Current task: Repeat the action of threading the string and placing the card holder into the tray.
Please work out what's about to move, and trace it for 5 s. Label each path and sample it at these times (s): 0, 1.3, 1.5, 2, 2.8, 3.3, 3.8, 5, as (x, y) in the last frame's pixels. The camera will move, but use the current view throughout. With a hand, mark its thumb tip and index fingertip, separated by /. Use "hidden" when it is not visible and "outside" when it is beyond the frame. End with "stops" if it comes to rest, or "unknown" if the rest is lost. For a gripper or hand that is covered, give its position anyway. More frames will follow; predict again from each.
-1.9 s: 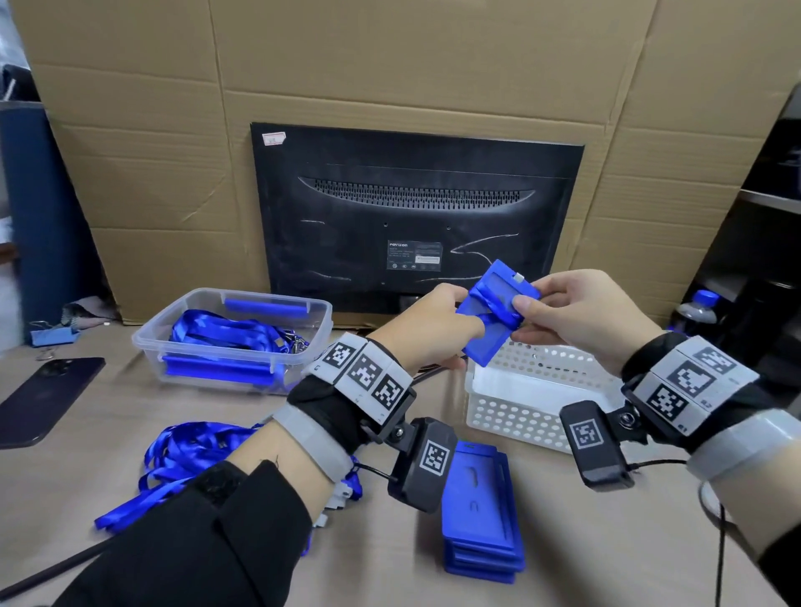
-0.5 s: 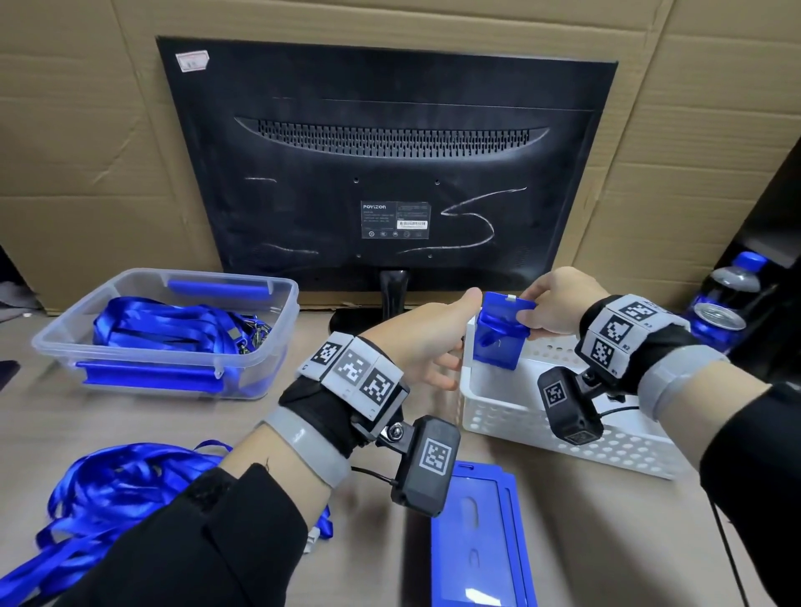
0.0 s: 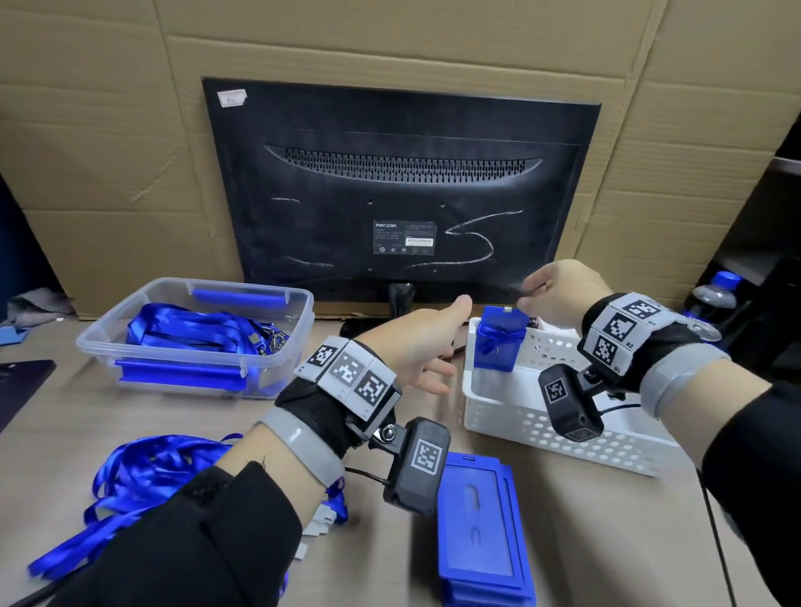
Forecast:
blue card holder: (478, 519) (265, 423) (170, 402) (229, 398) (219, 359) (213, 351) (197, 341) (201, 339)
blue lanyard with white buckle: hidden hidden hidden (263, 461) (319, 332) (365, 424) (343, 438) (320, 449)
left hand: (468, 297)/(457, 328) (275, 427)/(293, 419) (192, 436)/(217, 418) (252, 451)/(271, 420) (230, 414)/(254, 372) (252, 377)/(262, 338) (255, 363)/(251, 323) (261, 340)/(253, 311)
right hand: (520, 300)/(522, 290) (287, 366)/(304, 382) (284, 526)/(308, 488) (288, 457)/(281, 453) (443, 221)/(428, 152) (287, 320)/(291, 314) (278, 348)/(289, 341) (286, 357)/(277, 348)

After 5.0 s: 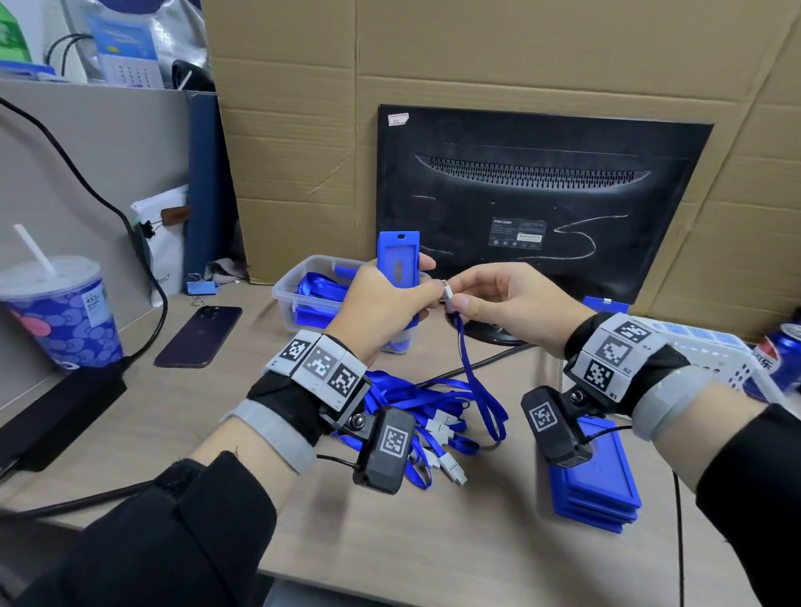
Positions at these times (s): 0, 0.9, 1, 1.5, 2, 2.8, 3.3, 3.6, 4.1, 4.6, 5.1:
blue card holder: (398, 282) (402, 279) (405, 282) (431, 318) (434, 328) (424, 331) (430, 333) (434, 332) (437, 291) (441, 350) (433, 295)
blue lanyard with white buckle: (472, 369) (490, 369) (489, 366) (515, 346) (507, 350) (504, 355) (513, 356) (511, 356) (516, 366) (502, 355) (448, 295)
left hand: (439, 286)/(431, 267) (439, 294)/(436, 269) (440, 299)/(439, 274) (453, 303)/(457, 304) (457, 322)/(460, 322) (452, 323)/(446, 321) (459, 327)/(450, 329) (458, 335)/(446, 329) (449, 294)/(436, 283) (440, 363)/(439, 354) (435, 304)/(421, 301)
right hand: (453, 301)/(444, 295) (464, 293)/(445, 284) (465, 289)/(447, 280) (475, 264)/(486, 264) (455, 284)/(472, 284) (445, 312)/(446, 282) (466, 297)/(456, 291) (467, 292)/(461, 292) (464, 307)/(467, 336) (452, 284)/(475, 315) (452, 325)/(458, 349)

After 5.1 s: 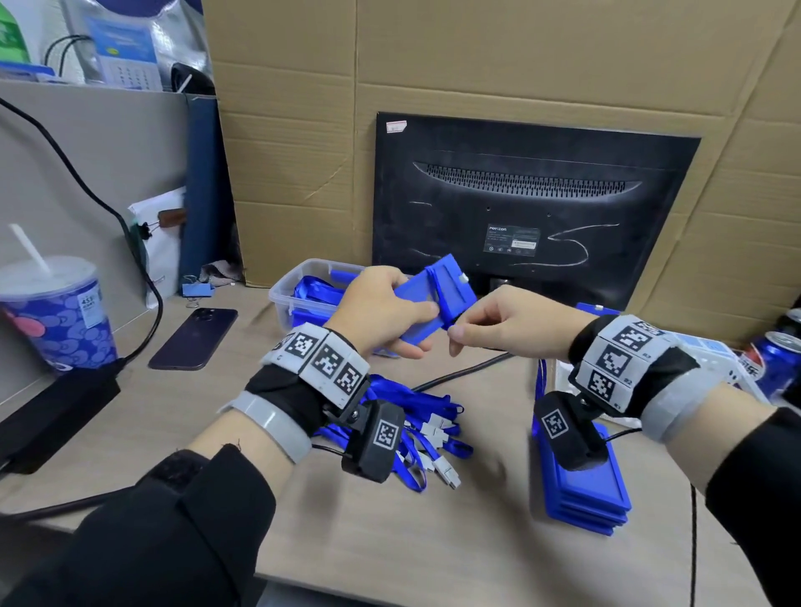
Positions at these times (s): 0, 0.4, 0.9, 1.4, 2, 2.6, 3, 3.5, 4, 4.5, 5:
blue card holder: (429, 300) (447, 365) (435, 295) (438, 321) (447, 320) (524, 316) (578, 320) (634, 312) (601, 336) (590, 341) (591, 340)
blue lanyard with white buckle: (444, 300) (454, 355) (446, 295) (446, 316) (455, 318) (531, 310) (582, 313) (637, 305) (600, 332) (589, 340) (590, 338)
left hand: (431, 308)/(417, 305) (441, 376)/(452, 369) (437, 300)/(436, 308) (450, 320)/(421, 331) (462, 318)/(431, 333) (518, 318)/(524, 322) (554, 328)/(584, 331) (581, 324)/(588, 320) (576, 300)/(569, 323) (574, 302)/(577, 331) (576, 302)/(580, 334)
right hand: (447, 330)/(454, 354) (454, 305)/(466, 328) (470, 320)/(466, 342) (457, 305)/(466, 301) (472, 313)/(470, 309) (536, 297)/(532, 306) (592, 301)/(597, 306) (673, 310)/(670, 294) (634, 329)/(625, 316) (613, 331)/(610, 319) (611, 330)/(614, 316)

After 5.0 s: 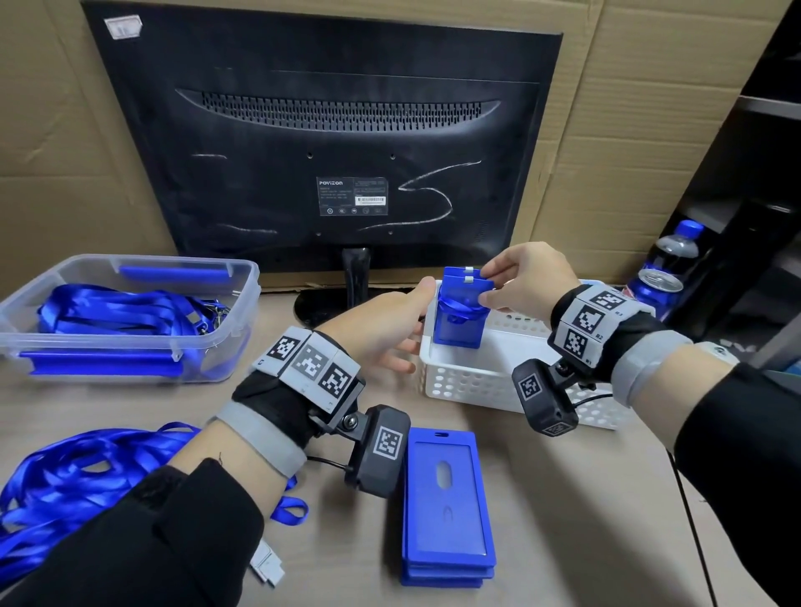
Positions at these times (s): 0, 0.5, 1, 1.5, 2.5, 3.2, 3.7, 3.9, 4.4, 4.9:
blue card holder: (448, 494) (448, 494) (446, 481) (307, 393) (128, 392) (99, 348) (81, 336) (85, 331) (85, 329) (77, 327)
blue lanyard with white buckle: hidden hidden hidden hidden (173, 475) (209, 351) (234, 393) (235, 389) (277, 393) (284, 403)
left hand: (430, 276)/(444, 313) (425, 279)/(420, 313) (389, 295)/(381, 325) (358, 392)/(335, 393) (168, 420)/(200, 395) (160, 375)/(173, 340) (189, 344)/(170, 287) (189, 331)/(169, 276) (171, 308)/(166, 290) (158, 309)/(155, 284)
right hand: (483, 296)/(485, 279) (451, 329)/(463, 321) (432, 459)/(435, 431) (320, 328)/(348, 342) (200, 470)/(208, 483) (199, 168)/(229, 192) (227, 292)/(254, 249) (226, 302)/(220, 300) (214, 338)/(214, 309) (192, 345)/(215, 308)

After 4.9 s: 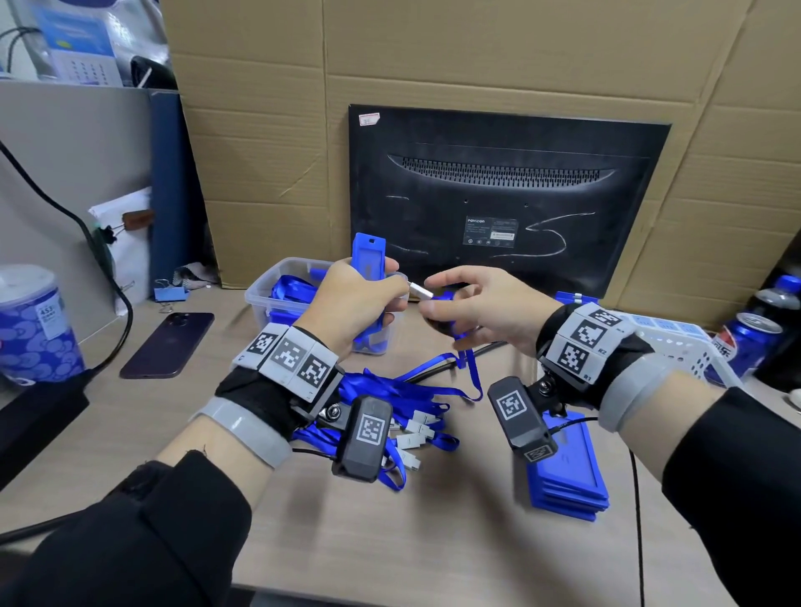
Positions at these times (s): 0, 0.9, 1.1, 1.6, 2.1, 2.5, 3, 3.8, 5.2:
blue card holder: (368, 285) (389, 294) (388, 294) (414, 331) (414, 334) (405, 339) (418, 328) (416, 350) (450, 309)
blue lanyard with white buckle: (466, 354) (472, 353) (479, 351) (486, 345) (484, 348) (484, 358) (493, 353) (473, 358) (452, 307)
left hand: (401, 283)/(395, 270) (427, 300)/(428, 290) (428, 293)/(430, 286) (439, 338)/(441, 329) (439, 341)/(437, 336) (429, 350)/(427, 340) (434, 327)/(435, 328) (423, 356)/(429, 354) (456, 317)/(452, 327)
right hand: (422, 306)/(426, 289) (434, 278)/(432, 285) (436, 284)/(435, 287) (435, 280)/(461, 287) (442, 284)/(448, 298) (429, 306)/(429, 302) (451, 279)/(443, 297) (428, 283)/(444, 317) (468, 336)/(477, 350)

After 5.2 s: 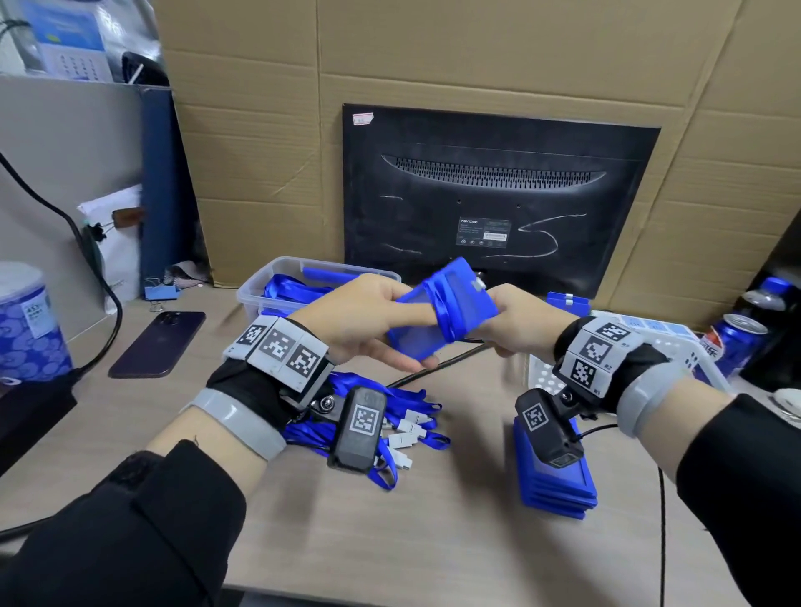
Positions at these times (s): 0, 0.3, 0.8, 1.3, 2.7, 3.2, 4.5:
blue card holder: (442, 309) (398, 306) (414, 316) (418, 318) (580, 322) (592, 303) (562, 337)
blue lanyard with white buckle: (444, 307) (416, 301) (422, 311) (433, 314) (588, 308) (596, 293) (562, 332)
left hand: (448, 317)/(444, 326) (405, 314)/(395, 319) (429, 317)/(405, 329) (444, 320)/(420, 329) (569, 326)/(583, 303) (574, 297)/(556, 283) (552, 283)/(552, 296)
right hand: (460, 336)/(468, 349) (442, 315)/(455, 335) (439, 304)/(445, 292) (445, 310)/(453, 301) (609, 310)/(610, 304) (634, 291)/(635, 285) (580, 322)/(586, 314)

